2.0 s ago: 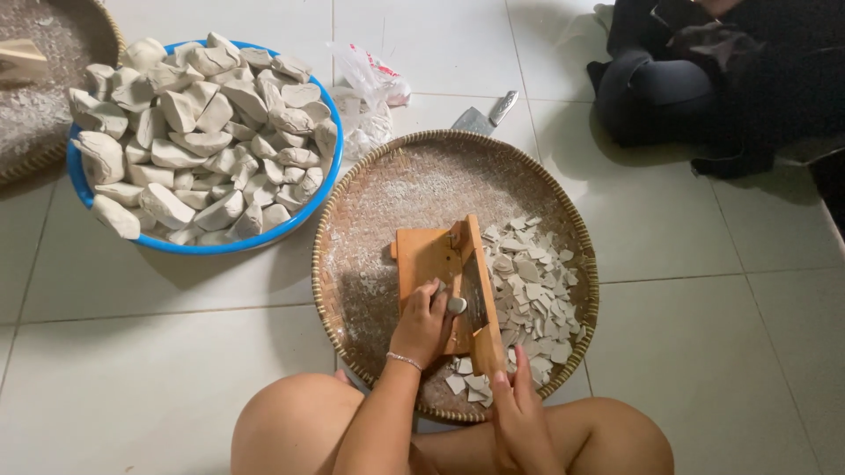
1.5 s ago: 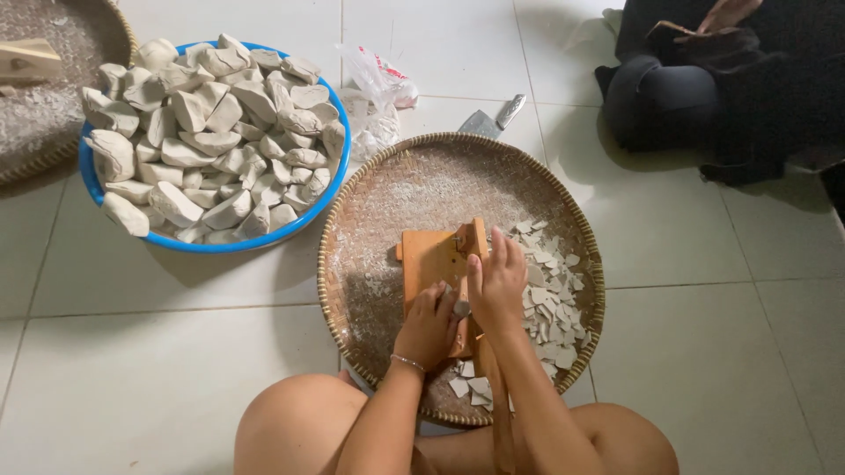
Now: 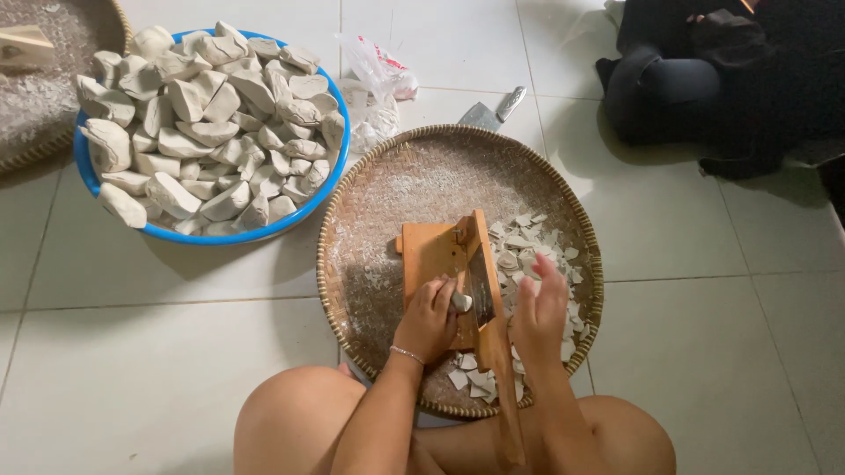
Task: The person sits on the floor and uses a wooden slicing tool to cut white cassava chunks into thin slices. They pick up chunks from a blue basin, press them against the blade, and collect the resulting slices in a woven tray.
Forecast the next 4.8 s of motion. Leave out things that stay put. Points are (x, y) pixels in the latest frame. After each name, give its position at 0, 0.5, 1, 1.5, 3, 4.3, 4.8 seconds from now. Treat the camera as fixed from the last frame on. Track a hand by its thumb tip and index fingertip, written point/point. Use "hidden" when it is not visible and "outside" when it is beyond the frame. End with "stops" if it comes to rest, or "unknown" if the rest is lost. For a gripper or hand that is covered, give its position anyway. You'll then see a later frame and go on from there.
right hand: (524, 280)/(534, 253) (485, 259)/(507, 238) (511, 385)/(514, 368) (522, 363)/(538, 336) (518, 385)/(521, 365) (509, 335)/(525, 312) (524, 383)/(530, 359)

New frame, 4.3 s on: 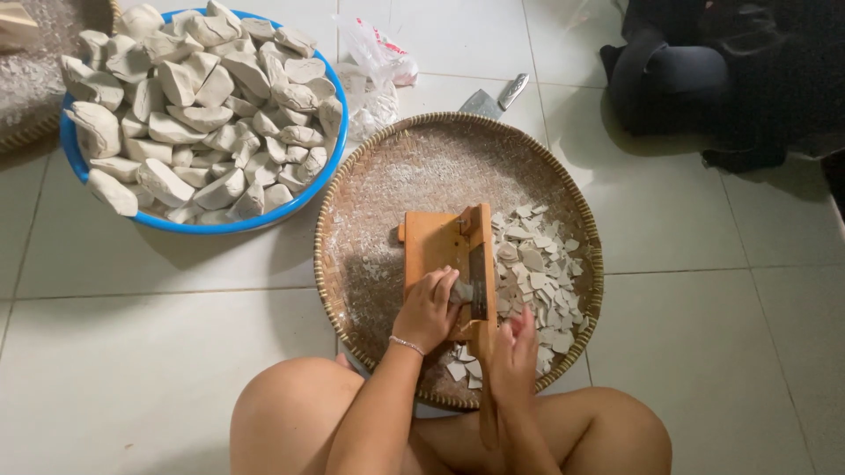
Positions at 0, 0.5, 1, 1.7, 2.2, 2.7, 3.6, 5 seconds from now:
right hand: (510, 328)/(525, 305) (525, 377)/(530, 353) (518, 265)/(537, 237) (488, 293)/(508, 267) (527, 372)/(525, 350) (509, 263)/(520, 240) (507, 363)/(509, 349) (481, 279)/(505, 252)

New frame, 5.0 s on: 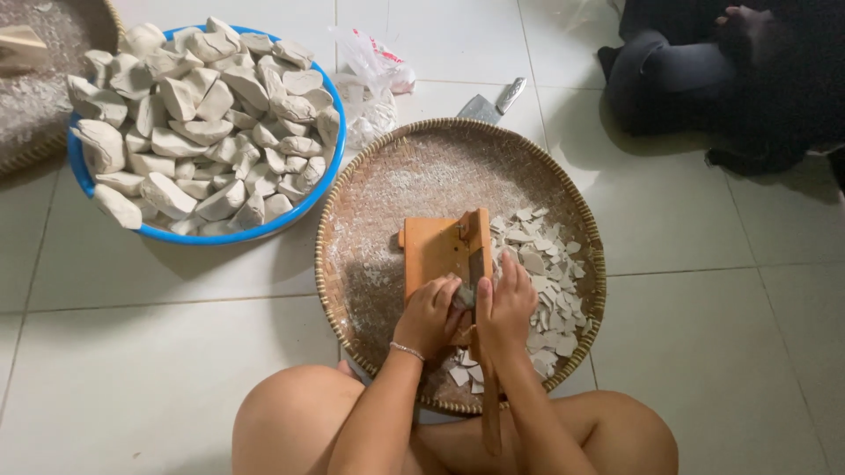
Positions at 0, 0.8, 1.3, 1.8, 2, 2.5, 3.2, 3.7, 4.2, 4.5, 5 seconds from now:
right hand: (479, 282)/(503, 255) (527, 366)/(533, 341) (493, 247)/(511, 223) (483, 268)/(501, 240) (508, 313)/(523, 300) (488, 369)/(492, 380) (531, 311)/(532, 284) (487, 266)/(503, 239) (506, 330)/(521, 309) (509, 379)/(518, 356) (517, 355)/(533, 325)

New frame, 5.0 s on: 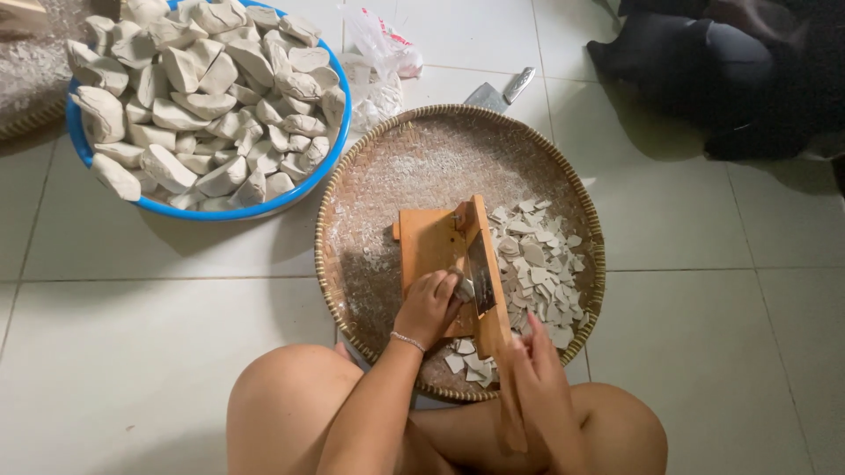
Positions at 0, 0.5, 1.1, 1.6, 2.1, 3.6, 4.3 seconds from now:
right hand: (513, 341)/(530, 312) (484, 267)/(502, 236) (507, 318)/(521, 296) (520, 371)/(527, 343) (531, 320)/(540, 288) (510, 370)/(522, 346) (505, 260)/(521, 231)

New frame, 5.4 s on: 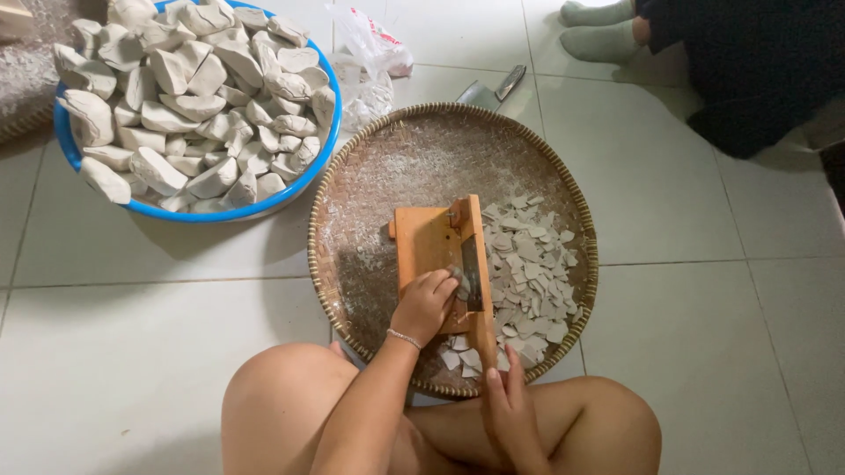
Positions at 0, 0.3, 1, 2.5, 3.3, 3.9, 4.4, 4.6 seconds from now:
right hand: (494, 371)/(508, 346) (517, 361)/(519, 334) (494, 260)/(504, 234) (473, 287)/(476, 267) (520, 274)/(515, 257) (476, 286)/(484, 255) (484, 371)/(496, 348) (494, 367)/(503, 344)

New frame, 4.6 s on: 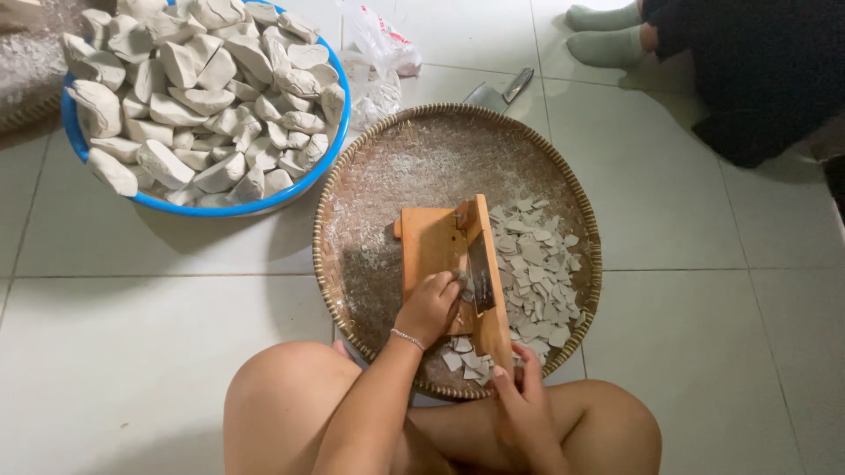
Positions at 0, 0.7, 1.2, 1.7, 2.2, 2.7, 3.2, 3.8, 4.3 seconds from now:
right hand: (499, 369)/(509, 346) (492, 288)/(507, 256) (495, 301)/(511, 271) (490, 373)/(504, 343) (504, 357)/(513, 331) (502, 281)/(509, 251) (501, 296)/(508, 274) (503, 373)/(519, 343) (518, 308)/(533, 279)

